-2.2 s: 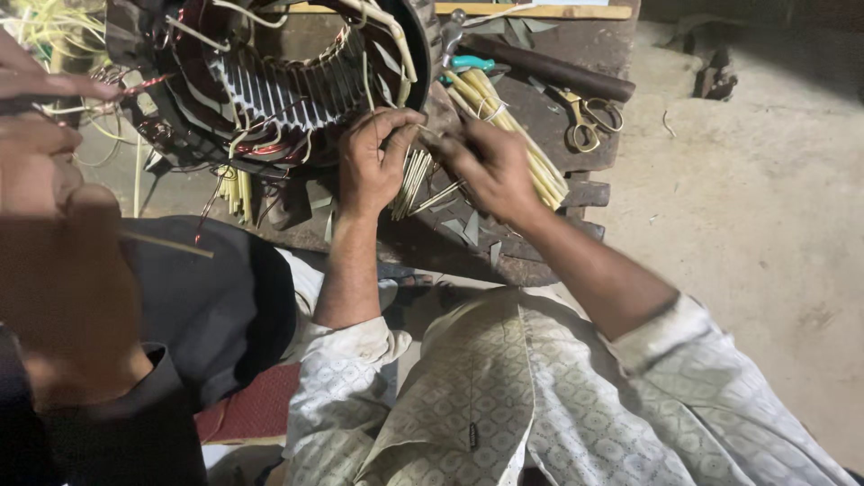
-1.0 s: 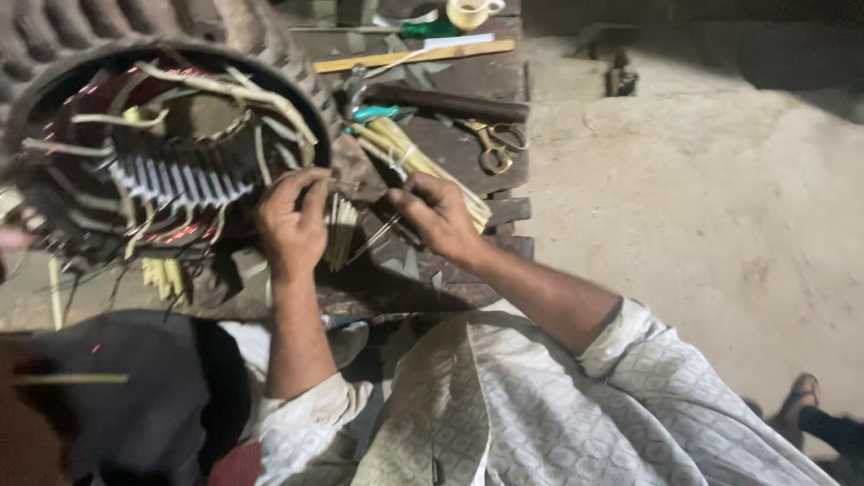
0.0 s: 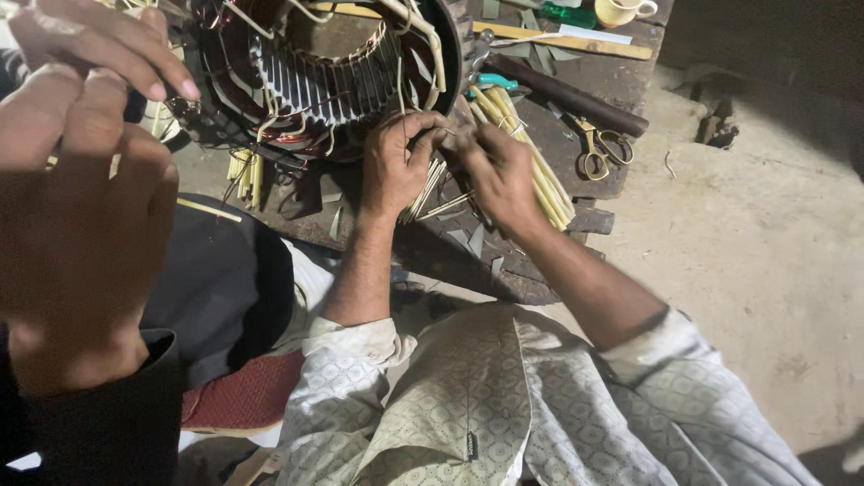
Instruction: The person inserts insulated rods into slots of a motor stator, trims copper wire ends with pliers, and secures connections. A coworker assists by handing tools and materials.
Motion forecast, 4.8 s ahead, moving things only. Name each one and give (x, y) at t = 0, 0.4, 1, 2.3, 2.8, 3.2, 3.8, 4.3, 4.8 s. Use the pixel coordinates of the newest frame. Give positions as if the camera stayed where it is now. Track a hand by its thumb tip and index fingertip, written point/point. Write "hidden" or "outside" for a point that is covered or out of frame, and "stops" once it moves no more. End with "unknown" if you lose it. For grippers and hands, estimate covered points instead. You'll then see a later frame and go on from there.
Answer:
right hand: (467, 144)/(466, 154) (482, 128)/(509, 112) (490, 174)/(505, 174) (476, 159)/(501, 130) (498, 196)/(503, 171) (460, 138)/(443, 140) (487, 142)/(473, 148) (476, 148)/(476, 128) (534, 148)/(534, 130)

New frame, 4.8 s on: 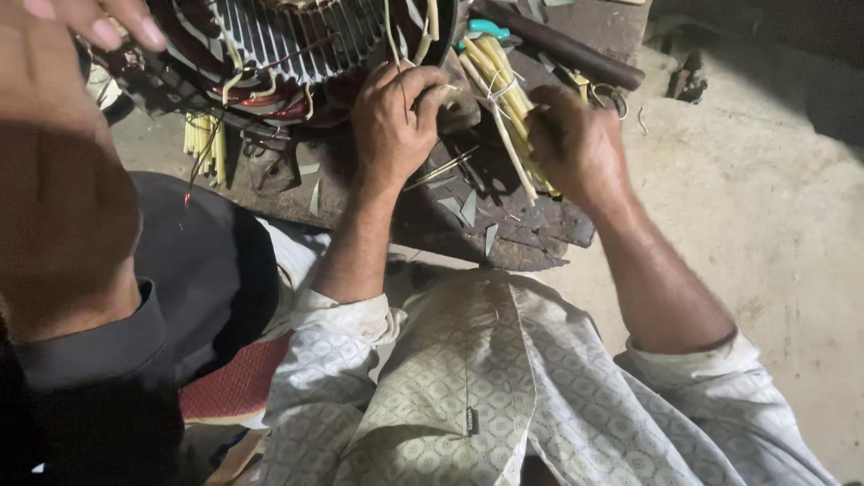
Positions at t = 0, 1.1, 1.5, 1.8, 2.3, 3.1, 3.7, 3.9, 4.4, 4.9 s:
tied bundle of yellow insulation sleeves: (510, 113) (510, 113) (510, 113) (510, 113) (510, 113) (507, 119) (517, 160) (526, 170) (537, 179) (537, 179)
hammer with dark wooden handle: (553, 42) (553, 42) (553, 42) (553, 42) (553, 42) (553, 42) (553, 42) (564, 24) (553, 71) (569, 86)
brass-handled scissors: (586, 89) (586, 89) (586, 89) (586, 89) (586, 89) (586, 89) (586, 89) (586, 89) (586, 89) (607, 71)
left hand: (443, 83)/(440, 81) (432, 92)/(432, 82) (429, 96)/(429, 85) (435, 88)/(432, 81) (433, 89)/(434, 88) (426, 129)/(412, 117) (494, 216)/(481, 173) (506, 225)/(498, 179) (528, 121)/(501, 105) (516, 25)/outside
right hand: (534, 112)/(533, 91) (459, 94)/(451, 98) (466, 128)/(481, 95) (494, 122)/(504, 110) (468, 107)/(453, 100) (555, 158)/(545, 132) (584, 114)/(573, 97) (581, 76)/(594, 52) (573, 162)/(578, 123) (600, 172)/(599, 134)

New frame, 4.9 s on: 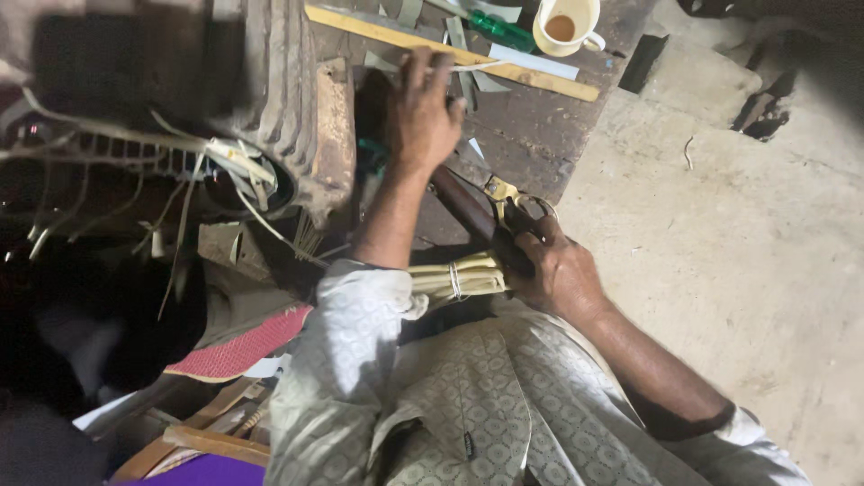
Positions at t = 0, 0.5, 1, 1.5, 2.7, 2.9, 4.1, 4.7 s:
tied bundle of yellow insulation sleeves: (443, 279) (443, 279) (443, 279) (443, 279) (443, 279) (443, 279) (449, 263) (397, 231)
hammer with dark wooden handle: (466, 205) (464, 209) (472, 218) (472, 218) (481, 192) (480, 187) (445, 172) (445, 172)
long flat wooden strip: (452, 54) (441, 56) (431, 100) (456, 82) (460, 96) stops
left hand: (462, 103)/(446, 57) (453, 138)/(442, 123) (451, 156)/(441, 131) (458, 231)/(449, 194) (442, 178)/(453, 156) (443, 173)/(453, 146) (453, 279)/(429, 245) (440, 304)/(434, 290)
right hand: (512, 277)/(519, 239) (568, 118)/(582, 79) (540, 170)/(545, 146) (563, 137)/(572, 118) (531, 225)/(555, 178) (525, 258)/(540, 198) (538, 218)/(539, 178) (537, 229)/(541, 216)

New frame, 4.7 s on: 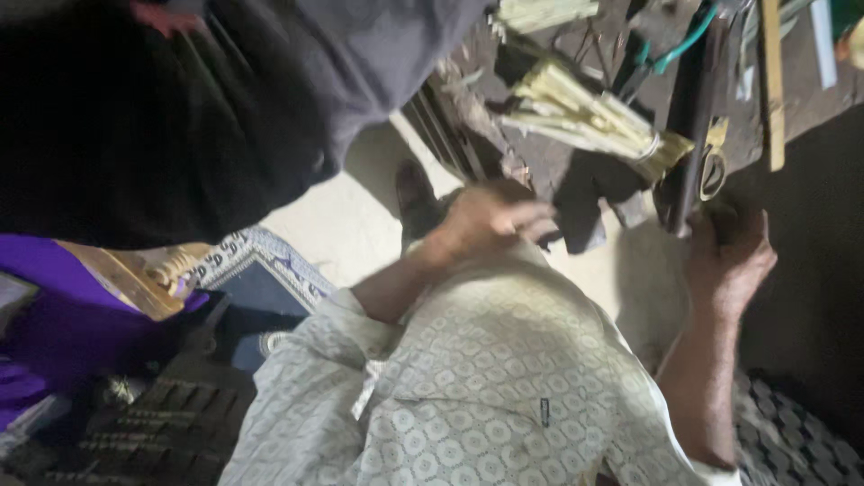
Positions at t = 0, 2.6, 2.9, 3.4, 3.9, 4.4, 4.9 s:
right hand: (704, 219)/(719, 210) (594, 343)/(596, 336) (602, 299)/(606, 289) (646, 223)/(650, 210) (652, 206)/(646, 196) (638, 204)/(631, 191) (650, 206)/(639, 192)

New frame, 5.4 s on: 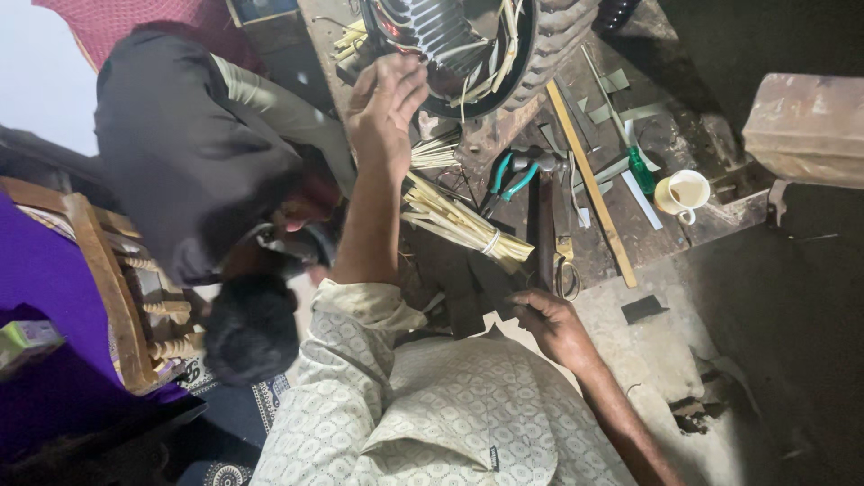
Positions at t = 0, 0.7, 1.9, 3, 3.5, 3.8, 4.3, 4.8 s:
sleeved copper lead wire: (462, 108) (462, 108) (462, 108) (516, 99) (510, 101) (509, 103) (512, 106) (510, 94)
left hand: (383, 72)/(400, 64) (384, 101)/(378, 89) (386, 123)/(388, 120) (513, 110)/(525, 103) (494, 101)/(517, 89) (505, 109)/(518, 101) stops
right hand: (517, 315)/(508, 301) (525, 311)/(519, 301) (490, 282)/(495, 273) (531, 225)/(538, 221) (509, 103)/(520, 114) (548, 159)/(544, 174) (522, 141)/(524, 157) (524, 87)/(542, 93)

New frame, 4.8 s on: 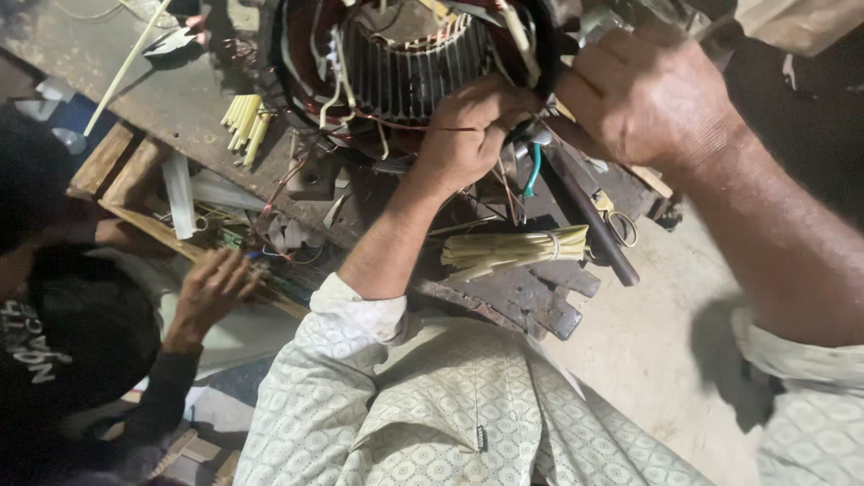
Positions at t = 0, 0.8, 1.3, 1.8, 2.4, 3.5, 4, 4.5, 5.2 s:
right hand: (554, 90)/(583, 89) (531, 175)/(546, 183) unknown

